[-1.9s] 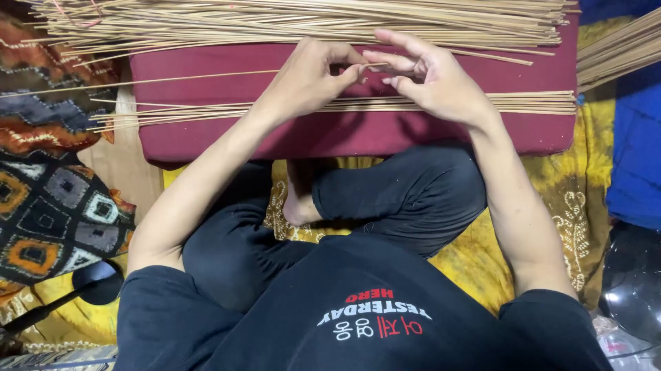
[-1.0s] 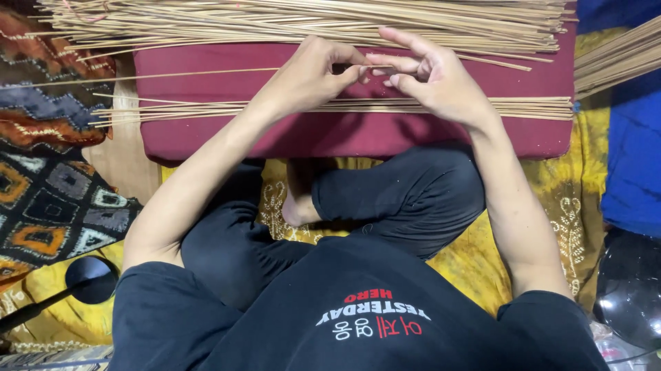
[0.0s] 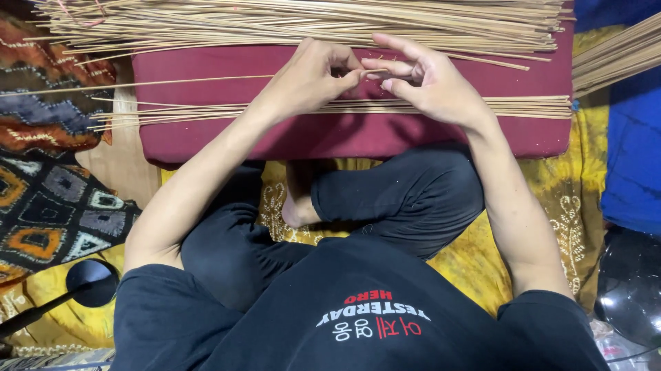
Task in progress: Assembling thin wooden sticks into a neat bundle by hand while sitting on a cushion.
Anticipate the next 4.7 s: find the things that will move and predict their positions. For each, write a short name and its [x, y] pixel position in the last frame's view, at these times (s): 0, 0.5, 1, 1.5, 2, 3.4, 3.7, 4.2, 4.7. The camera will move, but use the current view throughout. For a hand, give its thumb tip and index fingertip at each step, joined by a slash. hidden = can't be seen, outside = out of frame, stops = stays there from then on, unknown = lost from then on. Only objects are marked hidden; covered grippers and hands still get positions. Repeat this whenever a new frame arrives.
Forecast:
thin wooden stick: [150, 82] [150, 88] [150, 77] [154, 105] [153, 93] [180, 98] [179, 91] [182, 64] [200, 63]
left hand: [361, 73]/[359, 88] [361, 72]/[365, 85] [363, 73]/[355, 92] [356, 69]/[365, 53] [349, 72]/[367, 42] [356, 62]/[362, 45] [351, 60]/[348, 64] [354, 68]/[351, 73] [346, 60]/[337, 66]
right hand: [386, 85]/[372, 38] [388, 84]/[375, 36] [383, 87]/[369, 42] [372, 67]/[371, 56] [394, 38]/[386, 49] [412, 32]/[408, 35] [395, 45]/[395, 44] [378, 67]/[371, 67] [393, 63]/[379, 62]

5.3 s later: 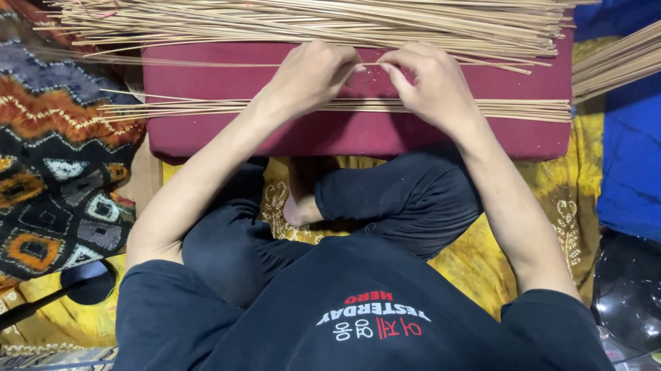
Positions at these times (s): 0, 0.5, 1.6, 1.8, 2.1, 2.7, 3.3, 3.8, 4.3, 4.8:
thin wooden stick: [248, 65] [253, 59] [325, 68] [321, 61] [323, 47] [367, 76] [383, 72] [419, 80] [471, 85] [472, 98]
left hand: [361, 65]/[351, 75] [362, 66]/[359, 60] [358, 71]/[339, 77] [355, 64]/[340, 69] [346, 52]/[341, 49] [350, 79]/[350, 87] [341, 74]/[340, 81] [348, 76]/[348, 77] [346, 69]/[345, 64] [348, 76]/[340, 70]
right hand: [384, 66]/[380, 63] [390, 65]/[383, 63] [387, 68]/[383, 68] [391, 64]/[386, 65] [393, 61]/[389, 60] [380, 83]/[372, 79] [383, 77]/[374, 74] [380, 78]/[373, 75] [383, 72]/[377, 73] [381, 77]/[373, 78]

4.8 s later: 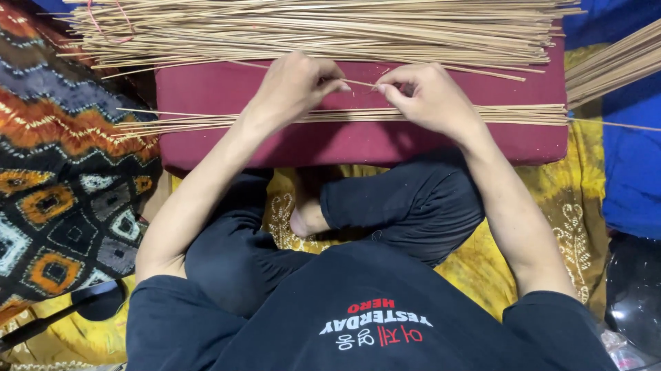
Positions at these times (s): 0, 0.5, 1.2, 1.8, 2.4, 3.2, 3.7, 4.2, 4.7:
thin wooden stick: [470, 104] [467, 99] [467, 101] [474, 91] [472, 95] [488, 140] [491, 146] [455, 127] [454, 117]
left hand: [350, 88]/[342, 83] [341, 82]/[332, 76] [351, 88]/[343, 86] [356, 94]/[347, 100] [352, 89]/[342, 91] [346, 85]/[345, 83] [344, 83]/[346, 83] [342, 85]/[337, 87] [338, 77]/[327, 85]
right hand: [382, 88]/[374, 89] [386, 85]/[382, 91] [381, 86]/[373, 86] [377, 90]/[369, 88] [374, 87]/[370, 87] [371, 92]/[361, 92] [373, 90]/[360, 94] [369, 93]/[357, 93] [376, 87]/[363, 87]

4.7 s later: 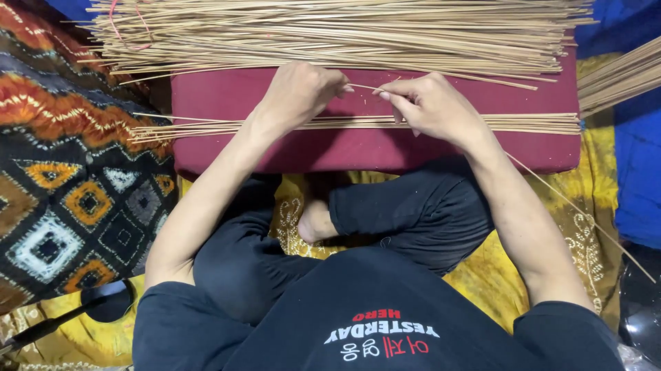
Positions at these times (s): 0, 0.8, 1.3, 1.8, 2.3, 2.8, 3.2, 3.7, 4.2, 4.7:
thin wooden stick: [465, 126] [458, 103] [455, 112] [431, 101] [403, 94] [401, 84] [405, 94] [410, 93] [401, 98] [358, 75]
left hand: [349, 86]/[338, 94] [324, 47]/[340, 47] [340, 58]/[356, 61] [334, 55]/[349, 56] [347, 68]/[362, 71] [349, 69]/[364, 73] [362, 84]/[373, 84] [353, 71]/[358, 74] [365, 96]/[360, 94] [355, 70]/[352, 72]
right hand: [387, 95]/[374, 96] [397, 81]/[389, 84] [397, 89]/[383, 97] [397, 91]/[385, 103] [394, 94]/[382, 102] [399, 87]/[391, 97] [391, 93]/[383, 104] [391, 88]/[384, 96] [383, 98]/[384, 113] [391, 87]/[385, 96]

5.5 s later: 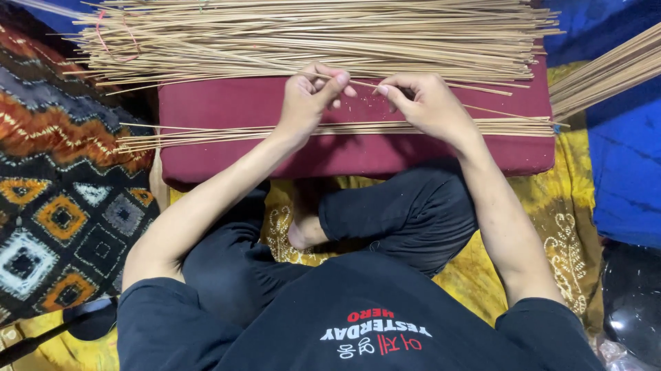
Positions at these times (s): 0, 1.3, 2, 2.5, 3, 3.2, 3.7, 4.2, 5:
thin wooden stick: [310, 73] [260, 99] [226, 105] [216, 94] [210, 70] [206, 83] [217, 67] [213, 94] [217, 107]
left hand: [346, 76]/[346, 75] [359, 101]/[365, 92] [363, 103]/[370, 95] [357, 98]/[365, 91] [360, 98]/[368, 93] [363, 99]/[364, 94] [373, 118]/[381, 121] [340, 97]/[356, 95] [350, 90]/[357, 89]
right hand: [384, 88]/[372, 94] [369, 100]/[365, 112] [373, 104]/[364, 110] [376, 102]/[365, 106] [373, 105]/[361, 109] [372, 102]/[365, 107] [384, 90]/[375, 93] [385, 95]/[375, 100] [456, 68]/[457, 73]

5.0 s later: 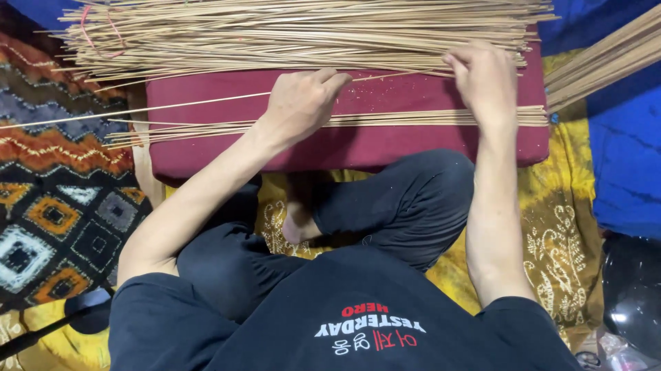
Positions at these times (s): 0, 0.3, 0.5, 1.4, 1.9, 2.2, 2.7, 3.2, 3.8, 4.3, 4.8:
thin wooden stick: [201, 102] [204, 102] [211, 108] [320, 122] hidden hidden hidden hidden hidden hidden hidden
thin wooden stick: hidden hidden hidden hidden hidden hidden hidden hidden [310, 66] [256, 70] [219, 100]
left hand: [336, 81]/[344, 81] [354, 87]/[353, 84] [355, 86]/[356, 83] [337, 117]/[335, 117] [326, 134]/[337, 104] [320, 124]/[328, 108] [315, 123]/[325, 119] [341, 85]/[337, 74] [341, 69]/[342, 54] [346, 81]/[361, 63] [340, 78]/[349, 87]
right hand: [446, 58]/[447, 63] [378, 90]/[372, 81] [456, 59]/[433, 49] [426, 111]/[419, 120] [391, 121]/[395, 108] [399, 126]/[401, 111] [404, 118]/[399, 113] [408, 79]/[412, 72] [420, 67]/[410, 61] [405, 75]/[385, 66] [379, 69]/[376, 73]

